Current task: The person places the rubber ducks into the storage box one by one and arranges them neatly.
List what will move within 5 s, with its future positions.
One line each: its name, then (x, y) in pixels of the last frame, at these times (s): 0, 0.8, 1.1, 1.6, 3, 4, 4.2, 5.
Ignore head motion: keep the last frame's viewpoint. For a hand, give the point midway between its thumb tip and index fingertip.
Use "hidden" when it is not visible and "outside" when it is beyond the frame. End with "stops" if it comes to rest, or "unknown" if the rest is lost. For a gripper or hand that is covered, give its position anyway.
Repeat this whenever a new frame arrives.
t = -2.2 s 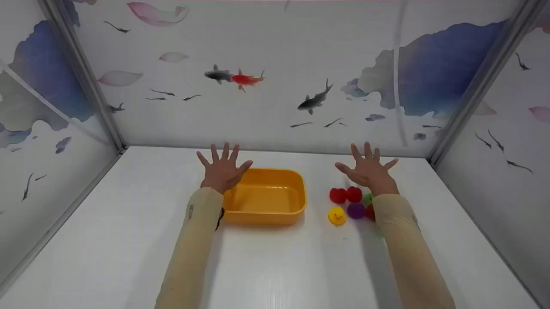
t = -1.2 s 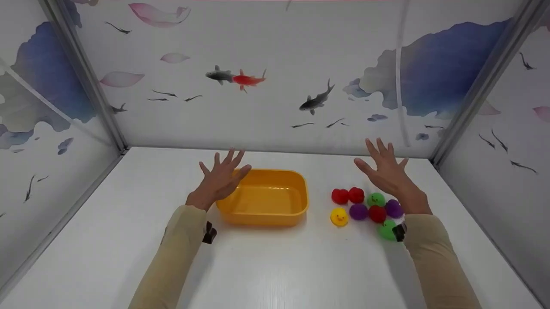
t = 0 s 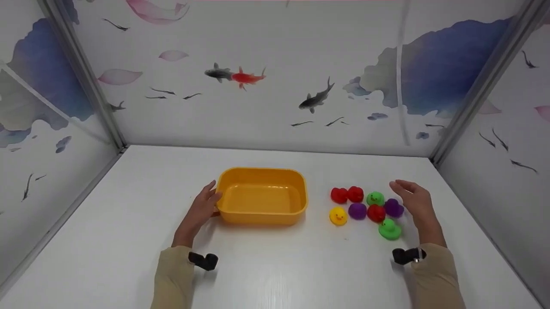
purple rubber duck: (394, 208) (393, 208) (393, 208) (395, 200) (357, 184) (316, 177) (307, 174) (276, 173)
right hand: (396, 181) (392, 200) (393, 201) (396, 195) (360, 182) (320, 175) (311, 173) (280, 172)

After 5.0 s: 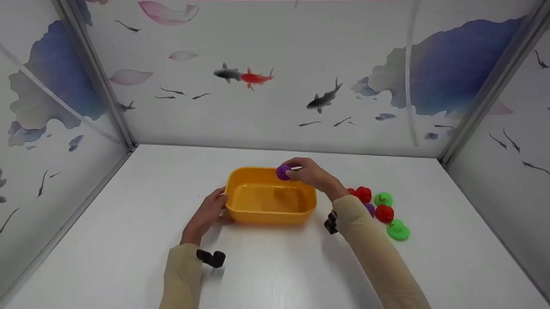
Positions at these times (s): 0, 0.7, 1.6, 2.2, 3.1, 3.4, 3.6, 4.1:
purple rubber duck: (284, 173) (260, 177) (246, 188) stops
right hand: (287, 171) (265, 177) (253, 185) (249, 185) (288, 185) (311, 189) (325, 191) (344, 194)

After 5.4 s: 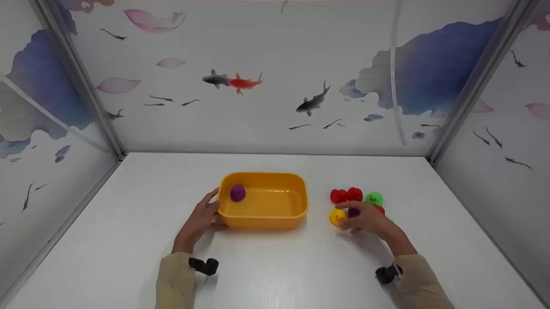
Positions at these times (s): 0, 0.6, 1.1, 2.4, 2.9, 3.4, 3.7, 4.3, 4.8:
yellow rubber duck: (338, 217) (338, 218) (332, 211) (302, 197) (284, 187) (269, 184) (261, 184) (255, 190) (253, 193)
right hand: (340, 215) (341, 214) (336, 208) (306, 194) (289, 186) (272, 182) (265, 182) (260, 188) (256, 190)

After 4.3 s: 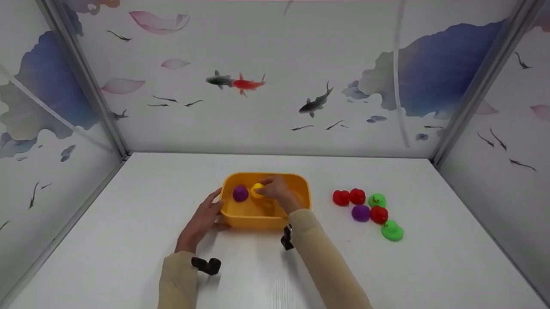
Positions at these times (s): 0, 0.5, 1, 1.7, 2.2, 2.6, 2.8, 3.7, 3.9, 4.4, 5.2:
right hand: (263, 188) (259, 190) (266, 186) (292, 179) (315, 181) (336, 177) (346, 179) (364, 187) (364, 188) stops

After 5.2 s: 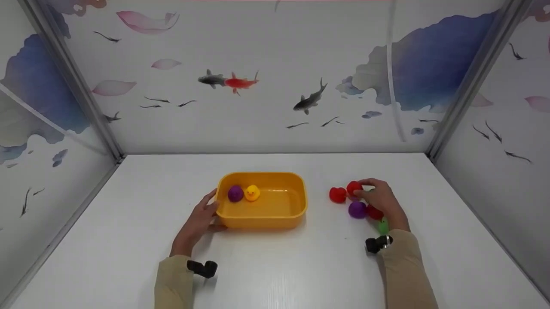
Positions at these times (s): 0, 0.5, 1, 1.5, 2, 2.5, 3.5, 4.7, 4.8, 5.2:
red rubber duck: (354, 189) (351, 178) (340, 173) (325, 174) (309, 182) (300, 184) (272, 185) (268, 193) stops
right hand: (359, 187) (357, 177) (345, 171) (330, 172) (313, 180) (303, 182) (275, 183) (271, 192) (270, 192) (273, 185)

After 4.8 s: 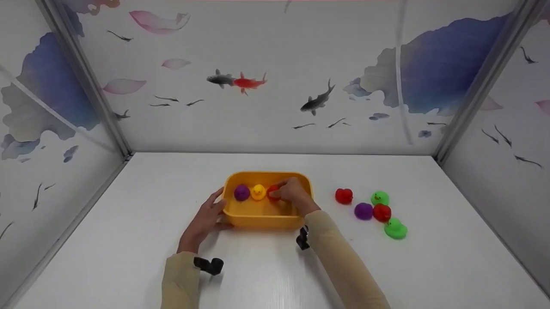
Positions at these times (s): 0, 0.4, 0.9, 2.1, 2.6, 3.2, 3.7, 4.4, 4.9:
green rubber duck: (380, 199) (380, 199) (380, 199) (380, 199) (380, 199) (380, 199) (377, 198) (376, 198) (373, 190)
right hand: (276, 191) (279, 185) (294, 179) (374, 172) (386, 182) (380, 191) (379, 194) (380, 195) (376, 186)

